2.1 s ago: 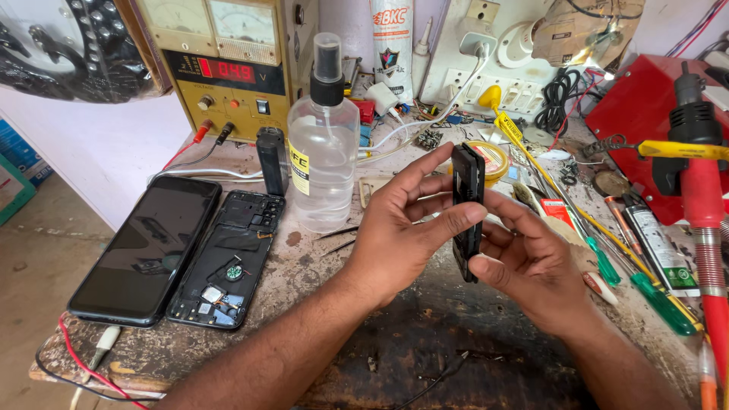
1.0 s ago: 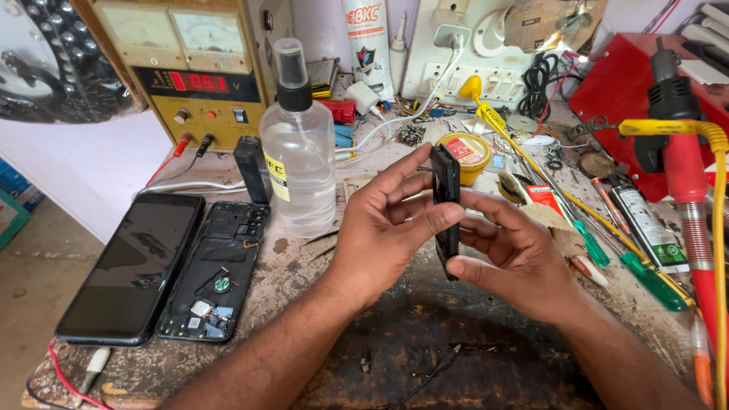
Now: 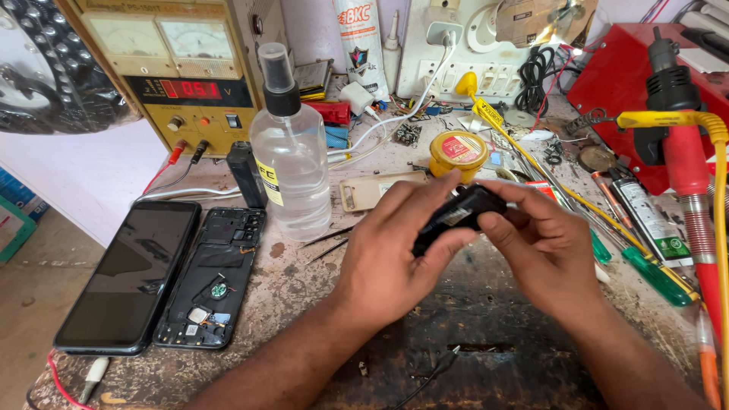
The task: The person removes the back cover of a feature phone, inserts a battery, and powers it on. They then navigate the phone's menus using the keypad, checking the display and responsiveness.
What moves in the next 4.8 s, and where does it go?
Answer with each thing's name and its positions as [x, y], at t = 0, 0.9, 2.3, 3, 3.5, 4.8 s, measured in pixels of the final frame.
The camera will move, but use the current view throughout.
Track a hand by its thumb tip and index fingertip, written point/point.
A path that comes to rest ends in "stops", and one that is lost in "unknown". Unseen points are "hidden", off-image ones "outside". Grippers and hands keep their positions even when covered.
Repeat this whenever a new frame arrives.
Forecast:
black and gold feature phone: [458, 216] [468, 236] [460, 249] [455, 258] [446, 267] [452, 199]
left hand: [468, 239]/[451, 173] [486, 261]/[478, 208] [453, 232]/[453, 191] [460, 239]/[450, 210] [457, 239]/[455, 211] [427, 209]/[426, 185]
right hand: [486, 222]/[483, 184] [501, 231]/[493, 187] [489, 237]/[495, 192] [481, 244]/[485, 208] [479, 241]/[470, 216] [518, 189]/[508, 174]

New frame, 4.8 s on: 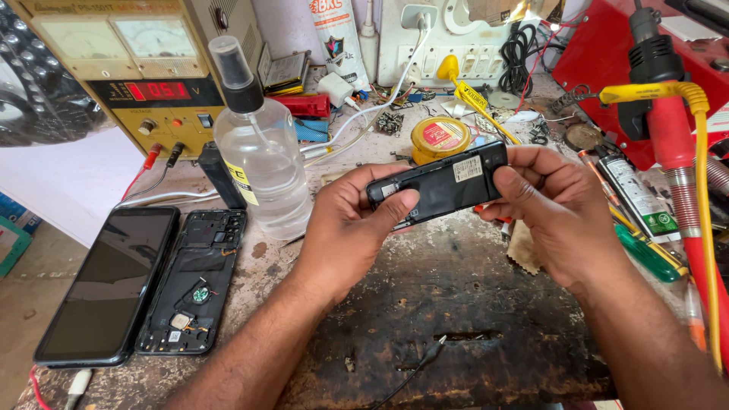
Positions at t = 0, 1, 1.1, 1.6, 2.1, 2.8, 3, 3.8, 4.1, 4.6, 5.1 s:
black and gold feature phone: [439, 187] [427, 214] [426, 212] [435, 221] [448, 215] [443, 207] [443, 203] [445, 198] [436, 209] [418, 214] [419, 222]
left hand: [413, 199]/[411, 175] [430, 226]/[441, 195] [433, 228]/[430, 194] [420, 226]/[430, 198] [427, 234]/[442, 200] [434, 228]/[431, 184] [427, 221]/[428, 188] [419, 202]/[407, 145] [422, 210]/[419, 177] [417, 198]/[411, 184] [415, 194]/[410, 194]
right hand: [504, 173]/[494, 158] [457, 219]/[460, 192] [463, 214]/[463, 190] [451, 232]/[453, 204] [459, 223]/[462, 193] [470, 210]/[464, 188] [487, 202]/[480, 181] [477, 189]/[469, 179] [451, 215]/[444, 186] [439, 226]/[419, 187] [432, 203]/[415, 194]

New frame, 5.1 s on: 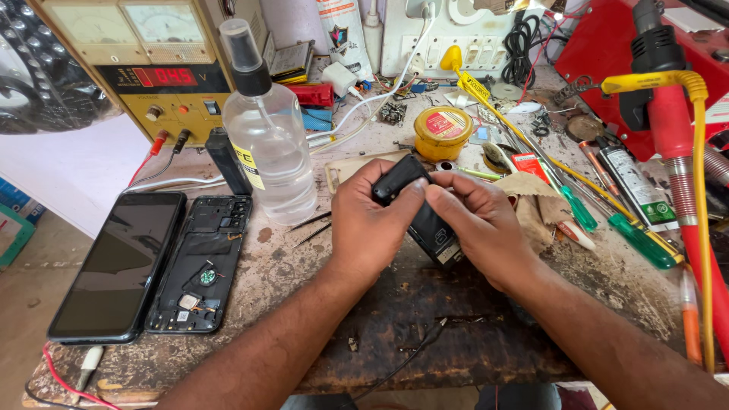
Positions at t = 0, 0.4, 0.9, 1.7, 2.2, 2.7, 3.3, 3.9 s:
black and gold feature phone: [420, 212] [412, 197] [451, 202] [455, 206] [454, 206] [441, 198] [423, 181] [388, 188]
beige cleaning cloth: [533, 203] [533, 203] [533, 203] [533, 203] [533, 203] [533, 203] [527, 212] [523, 218]
left hand: [417, 184]/[412, 184] [400, 169]/[397, 169] [437, 210]/[442, 201] [444, 228]/[441, 211] [445, 231]/[443, 209] [431, 220]/[429, 200] [398, 183]/[382, 155] [388, 169]/[372, 155]
right hand: [434, 193]/[417, 184] [427, 226]/[414, 172] [455, 184]/[475, 137] [455, 177]/[468, 147] [452, 180]/[466, 146] [430, 204]/[450, 152] [460, 180]/[462, 154] [515, 192]/[529, 176]

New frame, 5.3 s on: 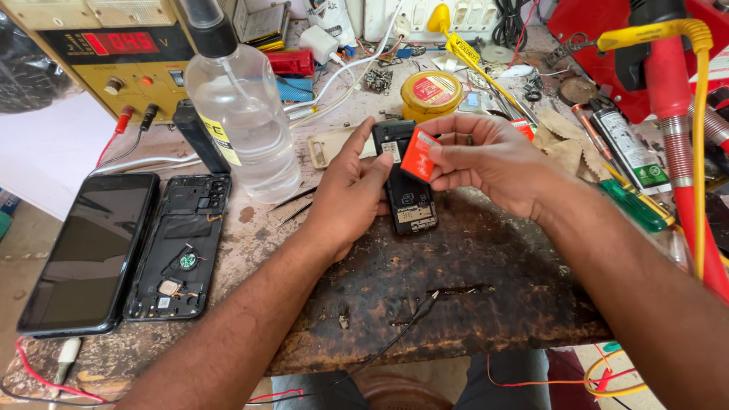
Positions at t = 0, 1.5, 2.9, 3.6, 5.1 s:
black and gold feature phone: [403, 177] [404, 173] [402, 166] [403, 141] [406, 144]
red phone battery: [420, 155] [408, 173] [406, 170] [411, 150] hidden
left hand: [390, 158]/[373, 121] [401, 170]/[399, 135] [395, 159]/[390, 125] [386, 130]/[384, 96] [405, 132]/[402, 123]
right hand: [434, 152]/[421, 135] [414, 166]/[409, 147] [415, 175]/[407, 146] [399, 223]/[406, 120] [439, 146]/[418, 130]

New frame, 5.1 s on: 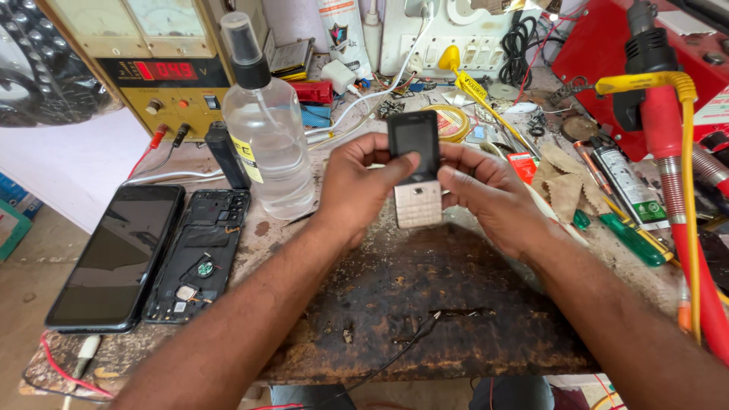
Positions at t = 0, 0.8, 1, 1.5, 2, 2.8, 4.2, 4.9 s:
black and gold feature phone: [415, 170] [422, 169] [424, 169] [426, 175] [426, 177] [425, 180] stops
left hand: [415, 158]/[412, 151] [421, 160]/[420, 151] [422, 159]/[420, 152] [424, 168]/[423, 158] [422, 171]/[420, 159] [422, 174]/[418, 163] [418, 176]/[417, 166] [405, 164]/[417, 162]
right hand: [446, 174]/[426, 157] [439, 195]/[434, 182] [440, 193]/[436, 181] [442, 200]/[441, 190] [440, 203]/[439, 194] [443, 206]/[439, 194] [452, 180]/[434, 175] [455, 178]/[437, 169]

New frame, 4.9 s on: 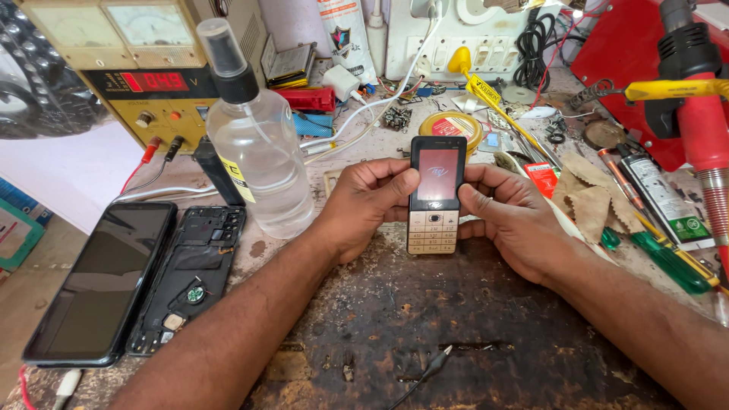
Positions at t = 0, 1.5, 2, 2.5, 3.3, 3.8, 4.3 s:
black and gold feature phone: [435, 196] [438, 198] [442, 198] [442, 198] [437, 196] [468, 192] [477, 211]
red phone battery: hidden hidden hidden hidden hidden [462, 202] [477, 358]
left hand: [413, 174]/[425, 171] [415, 176]/[428, 171] [422, 178]/[431, 172] [423, 179]/[432, 173] [417, 175]/[430, 170] [442, 195]/[452, 178] [455, 181]/[475, 186]
right hand: [466, 188]/[447, 178] [465, 196]/[470, 136] [465, 196]/[468, 138] [464, 197]/[467, 138] [464, 193]/[465, 138] [484, 177]/[480, 128] [489, 181]/[480, 156]

